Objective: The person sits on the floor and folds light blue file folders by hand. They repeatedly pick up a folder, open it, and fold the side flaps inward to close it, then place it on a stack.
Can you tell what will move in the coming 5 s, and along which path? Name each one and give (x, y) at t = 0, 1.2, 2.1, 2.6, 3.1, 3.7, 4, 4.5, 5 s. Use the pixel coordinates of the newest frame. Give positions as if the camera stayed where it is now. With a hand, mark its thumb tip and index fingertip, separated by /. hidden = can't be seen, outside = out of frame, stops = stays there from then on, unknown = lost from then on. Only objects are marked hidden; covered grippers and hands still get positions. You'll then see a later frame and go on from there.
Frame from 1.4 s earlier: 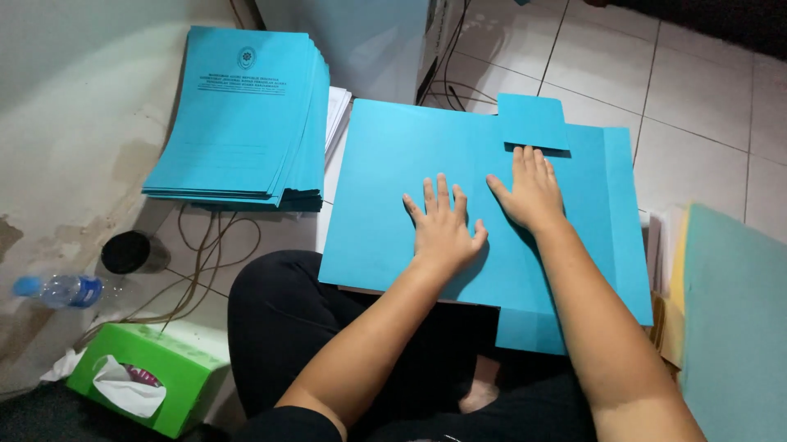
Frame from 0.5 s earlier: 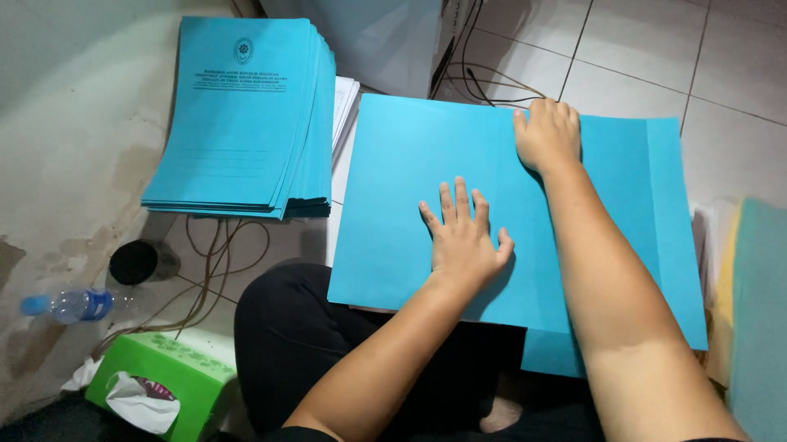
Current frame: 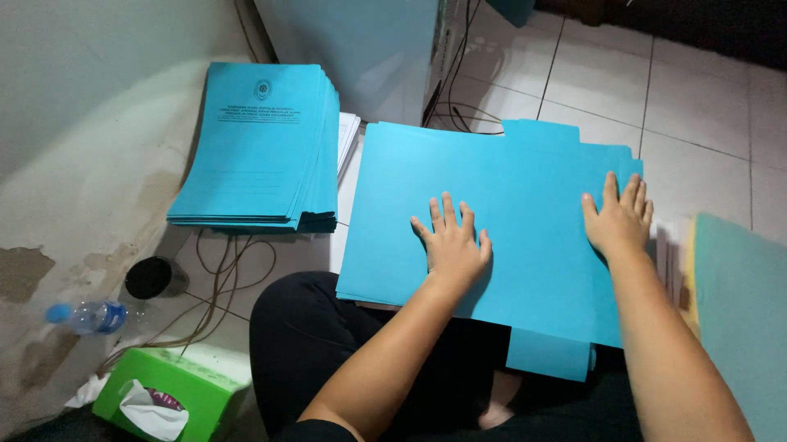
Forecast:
light blue file folder: (492, 227) (482, 238) (492, 250) (483, 246) (483, 241) (483, 238) (482, 239) (490, 249) (490, 248)
left hand: (483, 233)/(463, 205) (360, 217)/(335, 204) (367, 237)/(347, 228) (356, 244)/(330, 212) (376, 242)/(372, 216) (478, 269)/(470, 231) (477, 270)/(469, 230) (459, 258)/(459, 228) (293, 205)/(266, 196)
right hand: (586, 194)/(614, 172) (616, 249)/(615, 254) (616, 267)/(637, 257) (604, 262)/(621, 254) (511, 267)/(529, 232) (486, 240)/(491, 207) (487, 170)/(510, 147) (462, 248)/(460, 217) (454, 247)/(459, 212)

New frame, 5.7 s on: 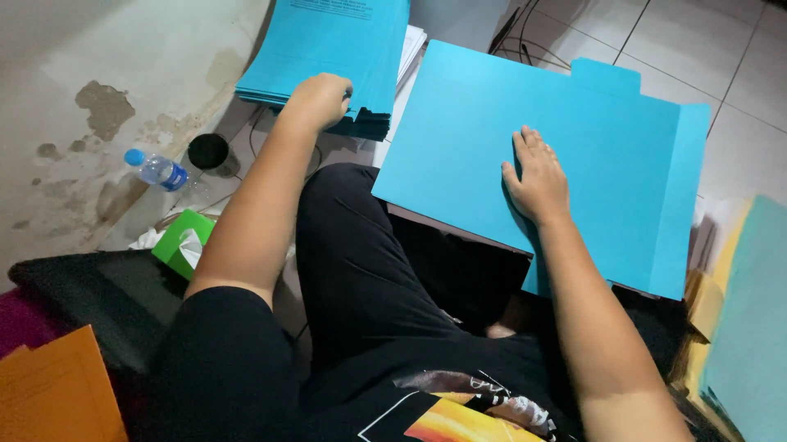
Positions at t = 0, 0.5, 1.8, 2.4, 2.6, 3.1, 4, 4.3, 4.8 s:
light blue file folder: (544, 166) (548, 167) (471, 128) (471, 128) (471, 128) (471, 128) (471, 128) hidden hidden
light blue file folder: (326, 37) (351, 77) (608, 181) (602, 181) (601, 183) (603, 179) (569, 162) (537, 156) (531, 160)
left hand: (344, 100)/(346, 100) (391, 162)/(393, 89) (527, 186)/(537, 160) (527, 201)/(536, 161) (526, 201)/(536, 162) (527, 202)/(533, 162) (513, 161)/(520, 145) (375, 72)/(414, 64) (518, 167)/(525, 141)
right hand: (505, 163)/(516, 131) (508, 163)/(518, 135) (661, 220)/(696, 190) (654, 224)/(685, 192) (658, 225)/(688, 196) (642, 217)/(683, 190) (517, 211)/(525, 182) (512, 222)/(522, 181) (511, 225)/(522, 182)

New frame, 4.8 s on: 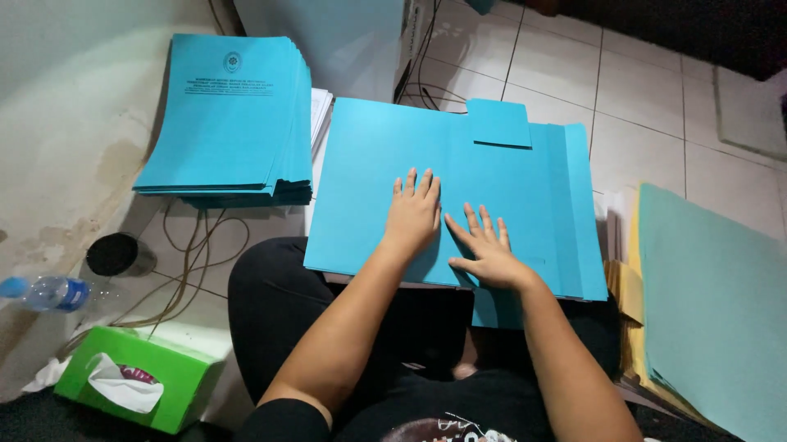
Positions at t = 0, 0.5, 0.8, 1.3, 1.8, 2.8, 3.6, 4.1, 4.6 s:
left hand: (438, 205)/(438, 180) (436, 204)/(433, 178) (433, 205)/(431, 177) (431, 206)/(430, 177) (434, 207)/(426, 178) (452, 211)/(425, 173) stops
right hand: (445, 261)/(445, 218) (443, 190)/(444, 160) (427, 146)/(440, 120) (459, 180)/(472, 155) (514, 200)/(548, 187) (541, 168)/(550, 146) (494, 309)/(482, 244) (488, 243)/(505, 209) (464, 152)/(489, 144)

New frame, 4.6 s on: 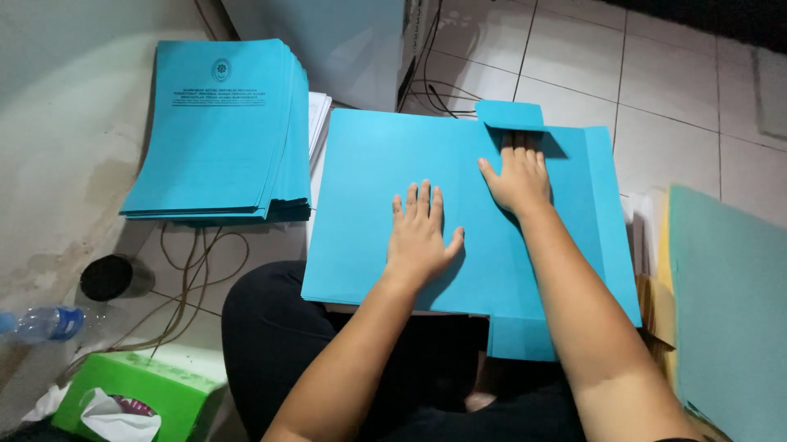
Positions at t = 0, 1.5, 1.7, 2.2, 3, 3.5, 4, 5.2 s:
light blue file folder: (467, 212) (469, 213) (470, 210) (468, 211) (473, 214) (475, 212) (478, 217) (392, 209)
light blue file folder: (208, 124) (208, 124) (208, 124) (208, 124) (208, 124) (208, 124) (217, 126) (416, 154)
left hand: (462, 232)/(437, 193) (474, 241)/(466, 206) (496, 216)/(478, 182) (482, 146)/(466, 118) (473, 284)/(455, 243) (431, 260)/(434, 251) (251, 209)/(246, 183) (447, 270)/(475, 248)
right hand: (479, 161)/(506, 150) (548, 246)/(578, 216) (546, 245)/(578, 215) (547, 246)/(579, 216) (450, 221)/(464, 185) (438, 165)/(443, 142) (402, 213)/(421, 182) (480, 245)/(475, 202)

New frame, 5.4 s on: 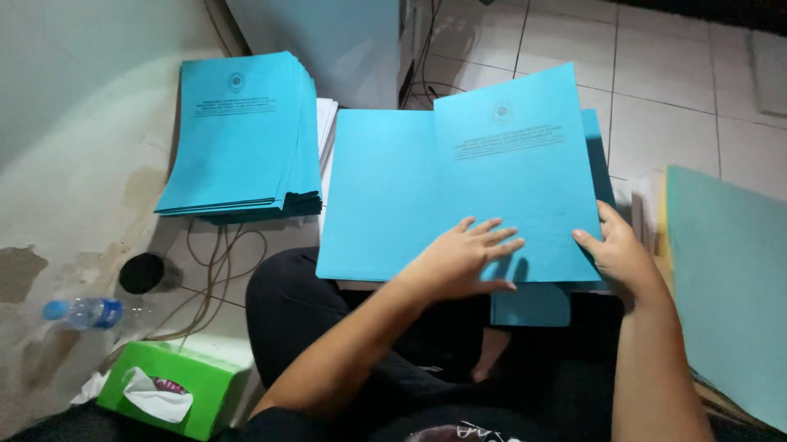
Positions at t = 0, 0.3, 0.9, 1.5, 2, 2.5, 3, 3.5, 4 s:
light blue file folder: (516, 178) (529, 200) (523, 197) (522, 195) (507, 178) (461, 195) (460, 191) (466, 196) (455, 199)
left hand: (512, 291)/(524, 241) (459, 219)/(459, 191) (466, 237)/(462, 194) (467, 240)/(461, 195) (459, 219)/(464, 196) (305, 155)/(313, 140) (471, 169)/(477, 149) (478, 174)/(475, 152) (484, 179)/(479, 154)
right hand: (573, 228)/(575, 202) (590, 246)/(606, 212) (586, 243)/(604, 210) (576, 238)/(599, 206) (492, 234)/(491, 211) (449, 230)/(454, 198) (452, 232)/(453, 218) (548, 203)/(584, 187) (548, 147)/(563, 126)

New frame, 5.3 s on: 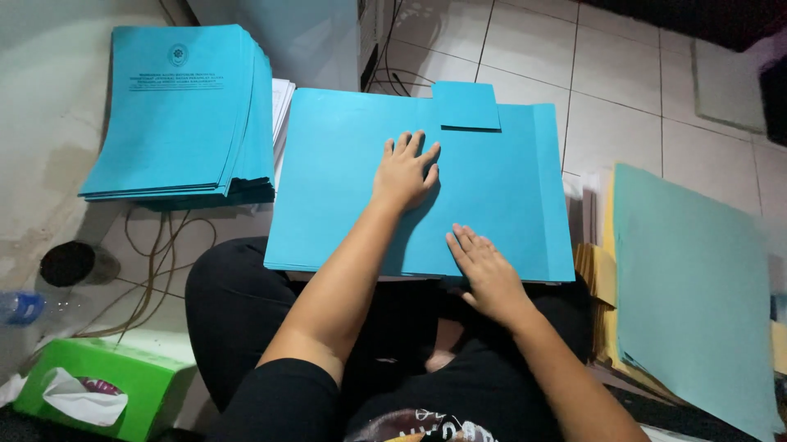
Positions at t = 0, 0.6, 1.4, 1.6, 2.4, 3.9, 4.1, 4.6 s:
left hand: (436, 168)/(438, 146) (436, 167)/(437, 145) (433, 165)/(433, 144) (431, 165)/(432, 144) (437, 182)/(430, 154) (432, 243)/(424, 209) (428, 239)/(423, 209) (247, 172)/(218, 168)
right hand: (467, 296)/(447, 237) (454, 193)/(473, 160) (428, 107)/(441, 106) (429, 106)/(436, 102) (509, 195)/(532, 172) (515, 193)/(537, 170) (502, 189)/(527, 169) (373, 212)/(386, 181)

